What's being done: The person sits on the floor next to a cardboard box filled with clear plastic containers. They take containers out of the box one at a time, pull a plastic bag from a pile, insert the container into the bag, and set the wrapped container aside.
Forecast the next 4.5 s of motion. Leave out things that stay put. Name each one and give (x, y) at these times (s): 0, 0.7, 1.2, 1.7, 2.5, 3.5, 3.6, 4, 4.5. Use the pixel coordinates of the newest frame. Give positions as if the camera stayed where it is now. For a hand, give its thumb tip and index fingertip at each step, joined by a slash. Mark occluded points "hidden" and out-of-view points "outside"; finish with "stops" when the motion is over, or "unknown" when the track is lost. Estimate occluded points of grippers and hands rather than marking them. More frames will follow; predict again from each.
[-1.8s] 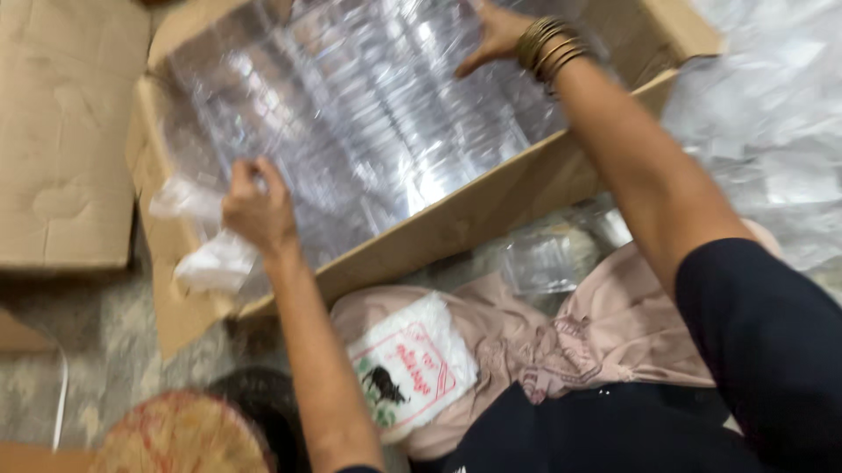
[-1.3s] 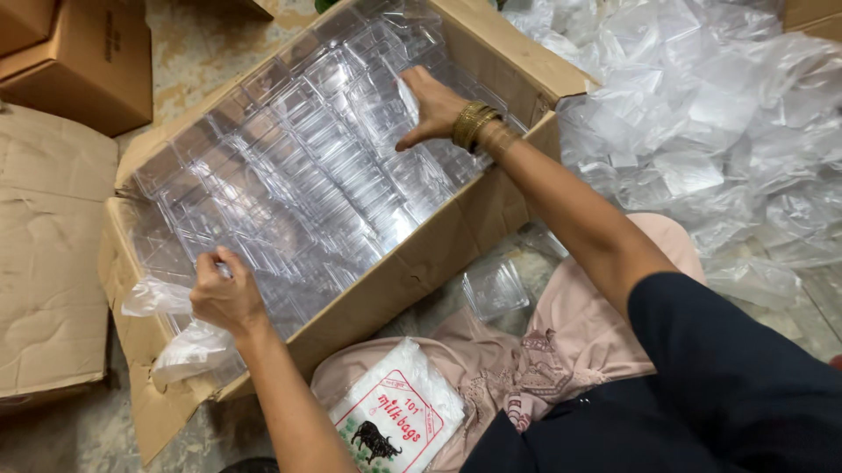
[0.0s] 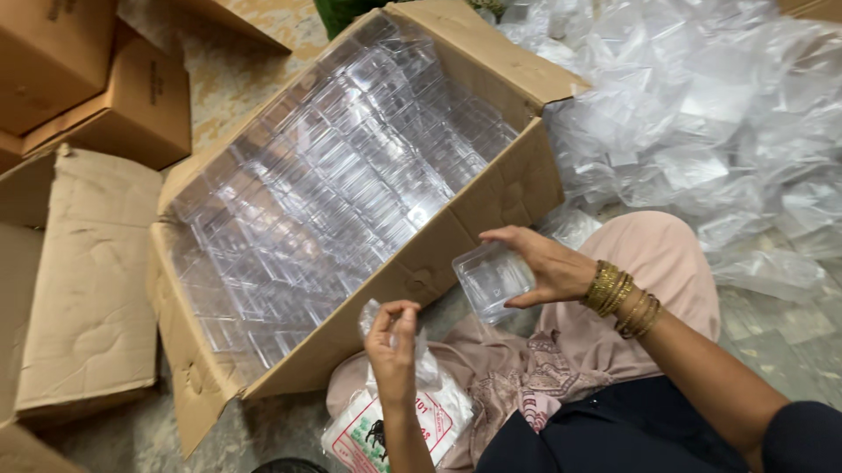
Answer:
clear plastic container: (493, 280) (445, 310) (451, 310) (488, 294) (458, 306) (475, 297) (480, 296) (495, 279) (490, 279)
thin clear plastic bag: (399, 348) (405, 317) (407, 319) (387, 331) (413, 333) (420, 328) (418, 323) (467, 344) (492, 348)
left hand: (411, 314)/(412, 307) (443, 341)/(432, 287) (446, 338)/(442, 295) (439, 337)/(429, 300) (445, 331)/(449, 296) (473, 307)/(459, 270) (467, 309)/(462, 277) (441, 326)/(435, 290) (463, 318)/(463, 288)
right hand: (508, 305)/(485, 231) (472, 345)/(474, 292) (486, 347)/(473, 285) (497, 336)/(469, 248) (467, 346)/(442, 272) (485, 337)/(465, 251) (490, 316)/(471, 252) (504, 302)/(483, 242) (500, 301)/(501, 293)

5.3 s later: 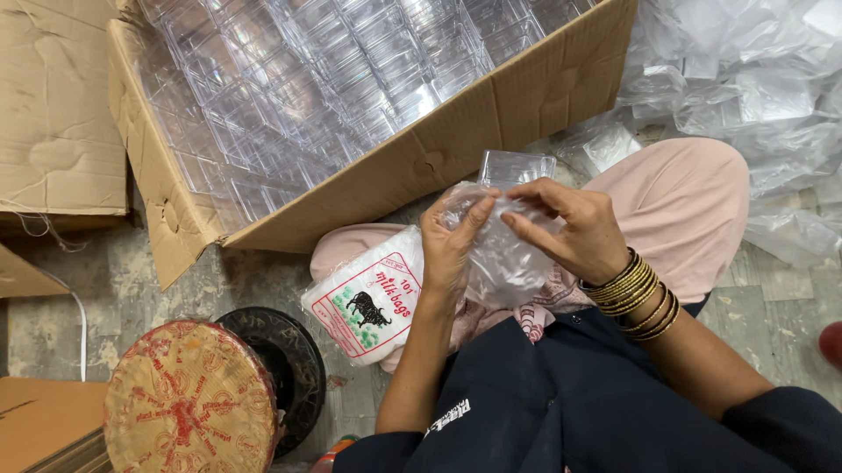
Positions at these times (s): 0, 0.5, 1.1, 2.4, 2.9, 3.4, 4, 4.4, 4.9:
clear plastic container: (517, 175) (517, 175) (517, 175) (499, 203) (564, 175) hidden hidden hidden hidden
thin clear plastic bag: (504, 252) (505, 251) (510, 252) (495, 218) (555, 173) hidden hidden hidden hidden
thin clear plastic bag: hidden hidden hidden hidden (459, 266) (476, 266) (480, 270) (474, 280) (518, 229)
left hand: (491, 207)/(486, 199) (496, 206)/(491, 202) (496, 206)/(498, 210) (475, 177)/(478, 180) (479, 222)/(484, 203) (484, 241)/(496, 202) (508, 215)/(506, 211) (489, 214)/(499, 224) (510, 212)/(510, 184)
right hand: (514, 216)/(514, 196) (527, 199)/(524, 192) (528, 204)/(528, 197) (518, 175)/(505, 165) (642, 145)/(629, 153) (784, 65)/(800, 51) (516, 225)/(519, 217) (533, 225)/(528, 219) (556, 224)/(557, 192)

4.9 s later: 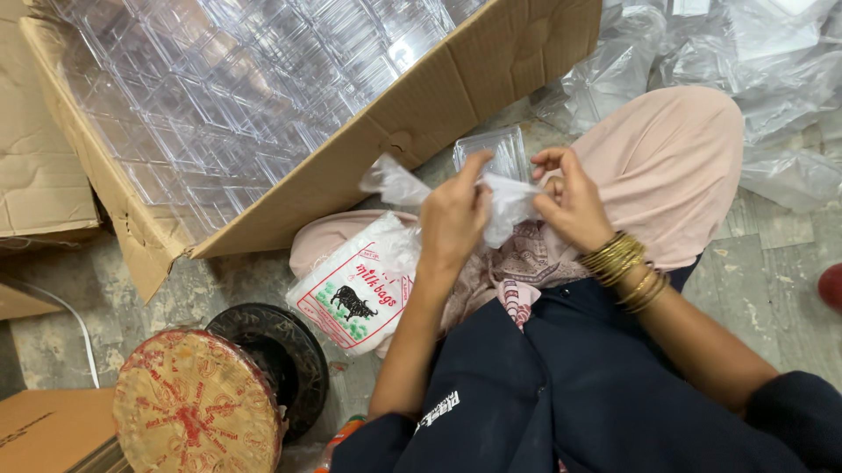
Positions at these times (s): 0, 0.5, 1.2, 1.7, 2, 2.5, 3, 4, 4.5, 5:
clear plastic container: (492, 155) (492, 155) (554, 105) hidden hidden hidden hidden hidden hidden hidden
thin clear plastic bag: (497, 204) (498, 193) (541, 108) hidden hidden hidden hidden hidden hidden hidden
thin clear plastic bag: hidden hidden (467, 229) (475, 212) (478, 208) (482, 208) (489, 210) (483, 211) (473, 223) (507, 217)
left hand: (487, 188)/(485, 157) (477, 152)/(473, 155) (475, 180)/(477, 159) (467, 196)/(456, 152) (473, 184)/(454, 149) (458, 177)/(457, 167) (466, 200)/(468, 176) (462, 187)/(464, 195) (467, 188)/(460, 186) (509, 186)/(513, 180)
right hand: (538, 194)/(536, 160) (528, 185)/(522, 155) (615, 90)/(616, 105) unknown

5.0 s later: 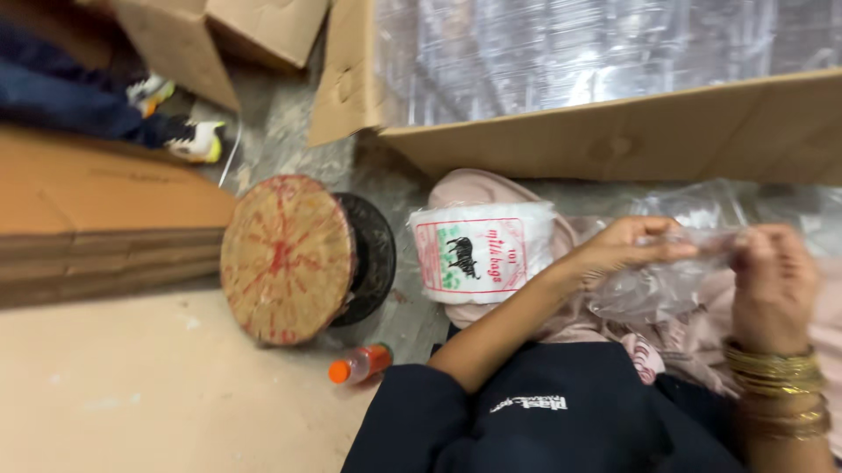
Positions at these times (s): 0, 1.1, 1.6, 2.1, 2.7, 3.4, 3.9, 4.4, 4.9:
large open cardboard box of containers: (605, 59) (605, 59) (605, 59) (605, 59) (675, 19) (658, 25) outside (552, 68) (552, 68)
clear plastic container: (691, 213) (691, 213) (688, 236) (721, 272) outside hidden hidden hidden hidden
clear plastic container: hidden hidden hidden (670, 239) (670, 239) (670, 239) (670, 239) (670, 239) (655, 227)
thin clear plastic bag: (658, 279) (667, 237) (683, 236) (724, 270) outside outside hidden hidden hidden
left hand: (686, 253)/(691, 250) (676, 206)/(673, 178) (665, 194)/(675, 197) (586, 170)/(576, 138) (386, 71)/(375, 82) (424, 139)/(418, 149) (407, 138)/(388, 139) (484, 167)/(471, 156) (627, 183)/(615, 218)
right hand: (746, 236)/(730, 250) (721, 241)/(723, 227) (713, 232)/(713, 210) (795, 262)/(791, 254) outside outside unknown

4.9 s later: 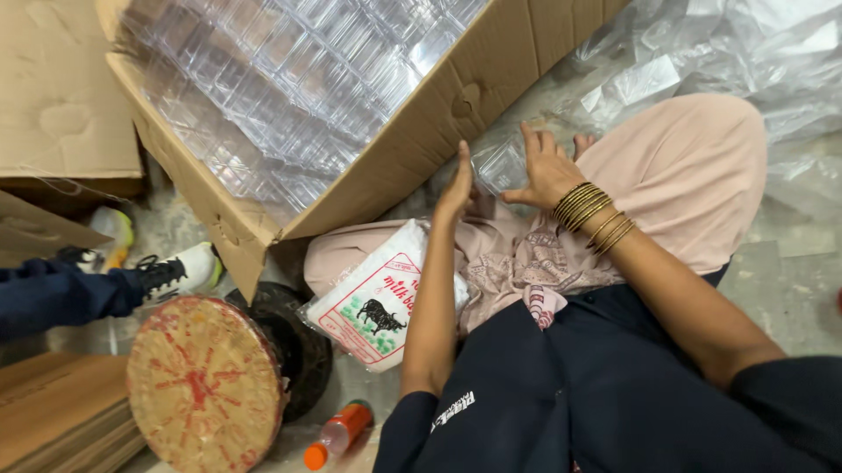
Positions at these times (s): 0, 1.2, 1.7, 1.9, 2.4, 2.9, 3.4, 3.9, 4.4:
clear plastic container: (500, 167) (530, 157) stops
thin clear plastic bag: hidden (507, 204) (504, 227) (506, 223) (511, 216) (520, 208) (511, 207) stops
left hand: (464, 144)/(480, 175) (498, 196)/(493, 159) (501, 186)/(499, 181) (504, 181)/(490, 182) (501, 187)/(499, 185) (504, 199)/(502, 189) (514, 192)/(513, 178) (508, 187)/(510, 180) (511, 189)/(515, 186)
right hand: (504, 202)/(529, 119) (526, 162)/(522, 168) (528, 183)/(522, 180) (527, 182)/(522, 177) (523, 185)/(520, 180) (534, 179)/(531, 177) (534, 184)/(522, 171) (532, 184)/(528, 178) (528, 187)/(531, 180)

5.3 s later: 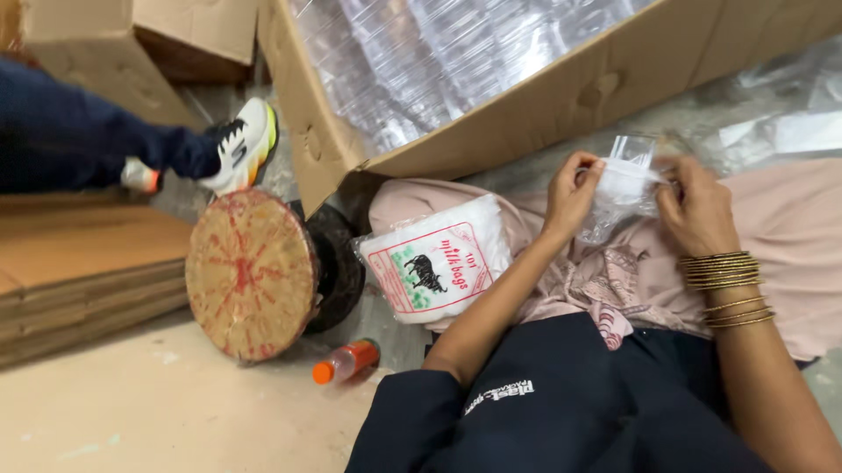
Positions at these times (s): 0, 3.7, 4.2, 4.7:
left hand: (606, 159)/(606, 161) (355, 45)/(350, 50) (352, 44)/(349, 49) (595, 192)/(590, 150)

